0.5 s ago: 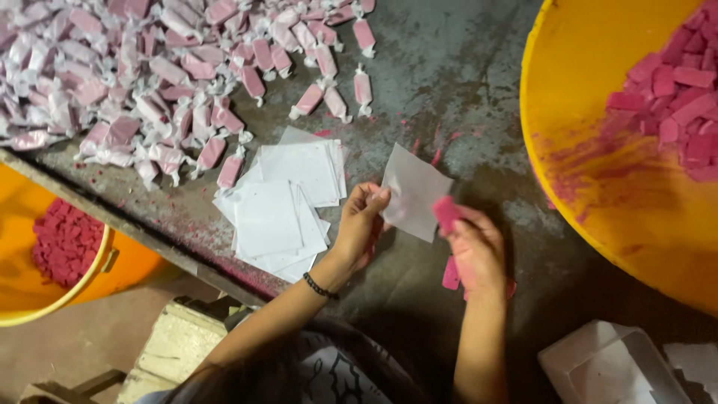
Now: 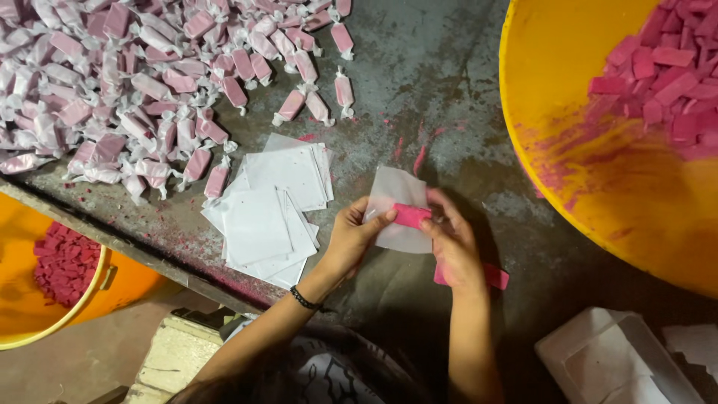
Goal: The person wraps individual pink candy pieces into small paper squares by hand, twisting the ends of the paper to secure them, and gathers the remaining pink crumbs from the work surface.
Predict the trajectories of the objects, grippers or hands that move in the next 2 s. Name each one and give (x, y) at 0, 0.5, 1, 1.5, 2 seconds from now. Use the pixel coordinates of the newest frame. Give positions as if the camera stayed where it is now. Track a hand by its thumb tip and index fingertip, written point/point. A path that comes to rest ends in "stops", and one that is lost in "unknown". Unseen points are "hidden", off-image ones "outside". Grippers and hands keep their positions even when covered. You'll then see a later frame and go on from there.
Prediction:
translucent white paper square: (401, 209) (415, 217) (410, 223) (404, 219) (402, 227)
pink rectangular candy piece: (411, 217) (410, 219) (407, 226) (400, 232) (400, 230)
left hand: (397, 211)/(392, 204) (399, 218)/(394, 209) (380, 226)/(376, 189) (395, 230)/(385, 212) (388, 233)/(388, 219)
right hand: (421, 220)/(438, 194) (425, 218)/(427, 209) (419, 226)/(421, 218) (405, 232)/(419, 204) (414, 230)/(418, 227)

